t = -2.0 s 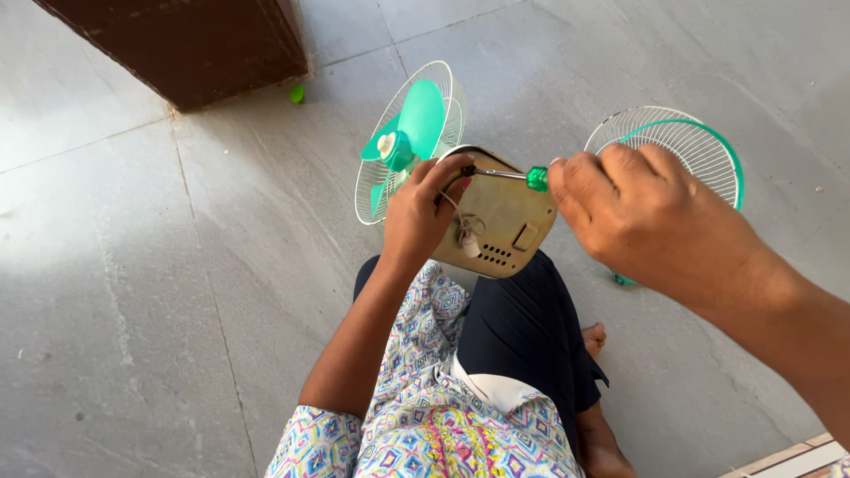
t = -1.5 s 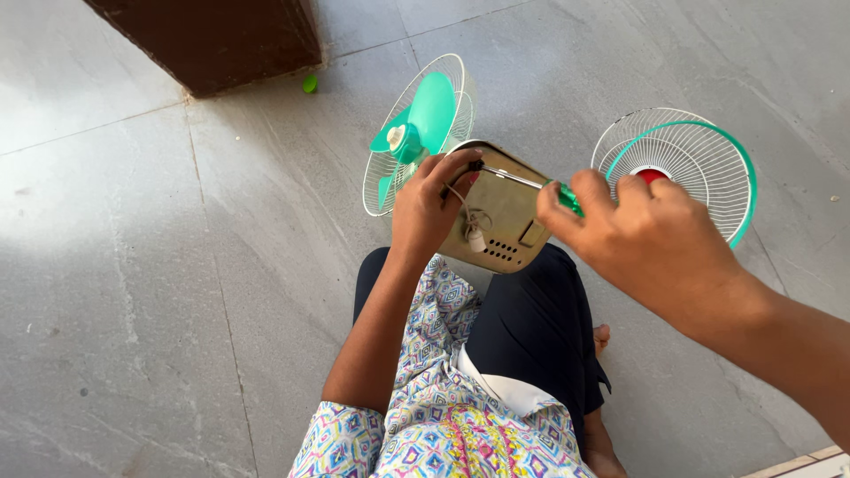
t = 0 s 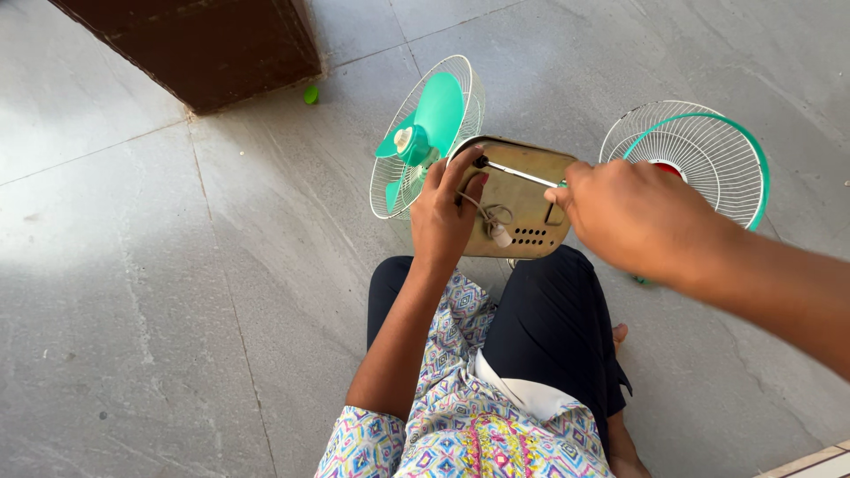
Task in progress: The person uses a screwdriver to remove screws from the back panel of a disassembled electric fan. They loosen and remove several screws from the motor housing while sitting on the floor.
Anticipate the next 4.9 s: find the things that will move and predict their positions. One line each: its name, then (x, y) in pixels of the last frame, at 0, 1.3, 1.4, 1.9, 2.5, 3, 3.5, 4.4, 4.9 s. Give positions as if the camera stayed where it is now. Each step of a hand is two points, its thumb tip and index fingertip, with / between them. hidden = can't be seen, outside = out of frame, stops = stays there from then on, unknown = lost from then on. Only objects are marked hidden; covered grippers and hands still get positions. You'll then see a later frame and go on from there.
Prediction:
table fan with green blades and metal base: (507, 199) (518, 204) (520, 207) (498, 220) (501, 225) (496, 223) (501, 223) stops
green-handled screwdriver: (555, 185) (561, 198) (580, 200) (498, 164) (481, 190) (492, 162) (502, 165) (507, 168) (514, 167)
black rubber foot with screw: (479, 161) (494, 168) (499, 170) (501, 171) (502, 172) hidden hidden (517, 183) (518, 182)
left hand: (485, 177)/(475, 147) (489, 182)/(476, 151) (493, 181)/(478, 150) (490, 185)/(479, 154) (498, 200)/(484, 158) (497, 197)/(482, 159) (500, 199)/(484, 160) stops
right hand: (559, 197)/(588, 197) (559, 202)/(574, 213) (569, 216)/(599, 211) (491, 183)/(500, 162) (506, 190)/(507, 173) (488, 177)/(509, 170) (488, 177)/(515, 184) (495, 186)/(505, 172) (496, 183)/(507, 170)

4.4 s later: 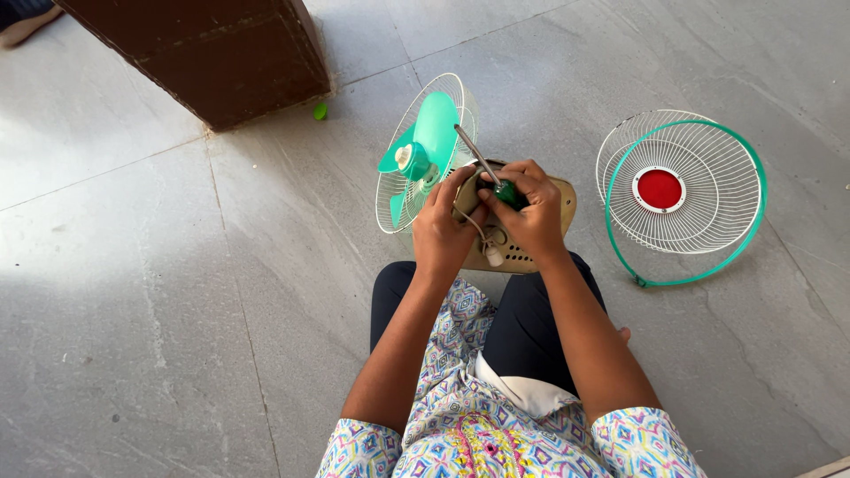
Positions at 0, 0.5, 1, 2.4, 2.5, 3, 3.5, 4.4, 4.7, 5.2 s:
table fan with green blades and metal base: (490, 226) (490, 223) (480, 212) (507, 174) (503, 176) (491, 180) (481, 183) (491, 226) (493, 231) (504, 227)
green-handled screwdriver: (491, 174) (498, 172) (507, 166) (559, 231) (559, 233) (563, 234) (556, 233) (580, 238) stops
black rubber foot with screw: (483, 185) (484, 183) hidden (540, 152) stops
left hand: (486, 204)/(468, 166) (491, 203)/(470, 165) (487, 234)/(443, 189) (470, 156)/(451, 144) (466, 167)/(435, 155) (504, 242)/(472, 230) (500, 245)/(470, 236) (497, 278)/(470, 262) (500, 282)/(472, 258) (505, 276)/(465, 241)
right hand: (481, 191)/(490, 178) (481, 188)/(491, 175) (479, 179)/(503, 184) (517, 253)/(533, 228) (516, 256)/(537, 226) (516, 262)/(534, 230) (523, 259)/(537, 228) (544, 252)/(553, 241) (547, 253)/(556, 245) (552, 256)/(562, 254)

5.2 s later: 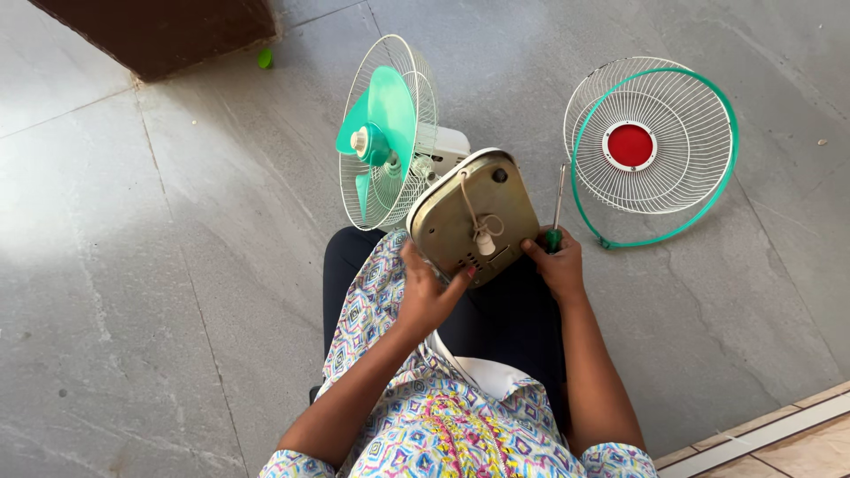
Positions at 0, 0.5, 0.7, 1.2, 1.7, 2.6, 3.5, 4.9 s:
table fan with green blades and metal base: (470, 212) (492, 216) (492, 217) (492, 221) (494, 224) (492, 225) (490, 220) (476, 220)
green-handled screwdriver: (555, 223) (563, 241) (582, 255) (574, 239) (566, 236) (574, 236) (550, 231) (502, 195)
left hand: (467, 268)/(427, 232) (481, 220)/(487, 141) (480, 222)/(484, 148) (481, 222)/(485, 151) (483, 226)/(485, 154) (480, 228)/(487, 156) (476, 225)/(485, 151) (472, 222)/(472, 150)
right hand: (522, 240)/(532, 238) (541, 253)/(557, 235) (580, 275)/(593, 245) (588, 256)/(592, 237) (589, 273)/(589, 230) (565, 253)/(596, 230) (549, 251)/(583, 257) (483, 194)/(498, 181)

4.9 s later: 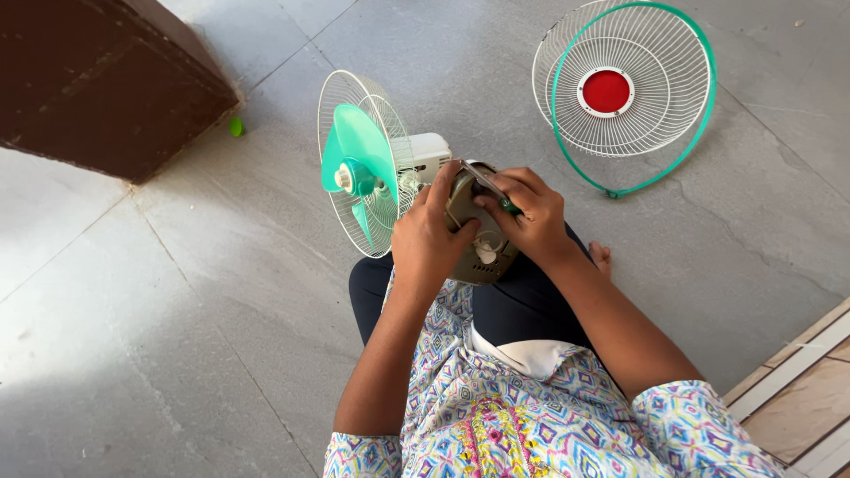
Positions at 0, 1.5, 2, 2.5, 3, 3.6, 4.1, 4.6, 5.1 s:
table fan with green blades and metal base: (481, 226) (470, 220) (468, 220) (466, 220) (465, 218) (466, 219) (486, 219) stops
green-handled screwdriver: (497, 193) (512, 195) (505, 203) (512, 193) (514, 194) (516, 197) (574, 222) (558, 217) (555, 213)
right hand: (478, 197)/(489, 181) (477, 195)/(488, 190) (476, 197)/(491, 192) (476, 202)/(488, 189) (473, 197)/(488, 198) (477, 203)/(484, 197) (576, 240)/(576, 214) (572, 238)/(562, 211) (573, 236)/(566, 211)

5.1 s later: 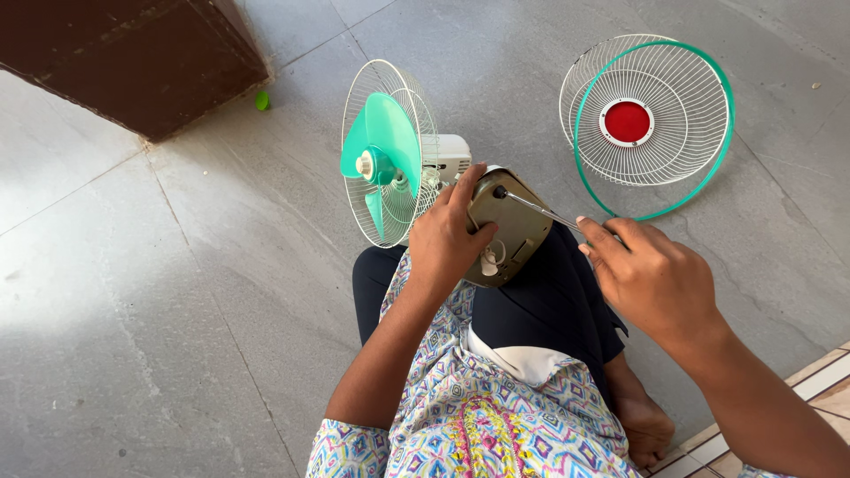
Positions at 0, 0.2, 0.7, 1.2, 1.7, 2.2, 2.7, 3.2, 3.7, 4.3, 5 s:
table fan with green blades and metal base: (503, 223) (504, 224) (504, 224) (504, 224) (504, 224) (505, 226) (507, 226) (508, 234) (506, 228) (522, 226) (519, 223)
green-handled screwdriver: (571, 224) (572, 226) (572, 230) (572, 229) (574, 233) (570, 223) (565, 230) (572, 264) (604, 229) (505, 215) (539, 203)
left hand: (495, 231)/(480, 164) (496, 231)/(480, 164) (495, 232)/(479, 164) (497, 232)/(481, 165) (497, 233)/(480, 166) (497, 237)/(486, 170) (498, 235)/(487, 168) (494, 235)/(484, 166) (492, 237)/(470, 175) (502, 246)/(474, 192) (508, 246)/(480, 194)
right hand: (585, 249)/(582, 223) (585, 250)/(581, 224) (584, 253)/(581, 226) (586, 254)/(583, 226) (585, 256)/(585, 224) (582, 249)/(598, 234) (560, 238)/(579, 259) (573, 256)/(557, 275) (583, 236)/(593, 229) (523, 232)/(512, 212) (515, 200)/(513, 192)

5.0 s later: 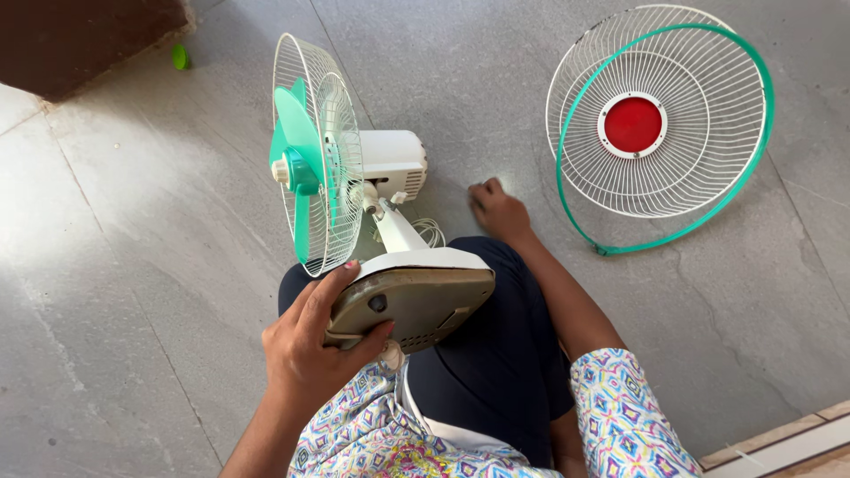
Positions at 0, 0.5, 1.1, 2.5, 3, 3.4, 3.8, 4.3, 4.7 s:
table fan with green blades and metal base: (405, 297) (400, 299) (403, 307) (393, 319) (391, 314) (378, 321) (377, 314) stops
green-handled screwdriver: (498, 210) (528, 202) (512, 190) (516, 175) (507, 170) (547, 206) (534, 276) (434, 353) (398, 351)
black rubber foot with screw: hidden (502, 196) (502, 196) hidden hidden (522, 205) (503, 268) (387, 342) (351, 344)
left hand: (392, 320)/(351, 262) (386, 323)/(344, 264) (390, 320)/(350, 263) (384, 332)/(349, 273) (384, 329)/(351, 267) (358, 324)/(328, 272) (317, 331)/(324, 290) (286, 328)/(339, 275) (285, 323)/(341, 271)
right hand: (471, 203)/(471, 192) (518, 210)/(524, 195) (502, 207)/(510, 188) (500, 186)/(511, 169) (495, 176)/(501, 169) (532, 198)/(529, 196) (512, 274)/(513, 251) (396, 346)/(401, 326) (363, 340)/(365, 330)

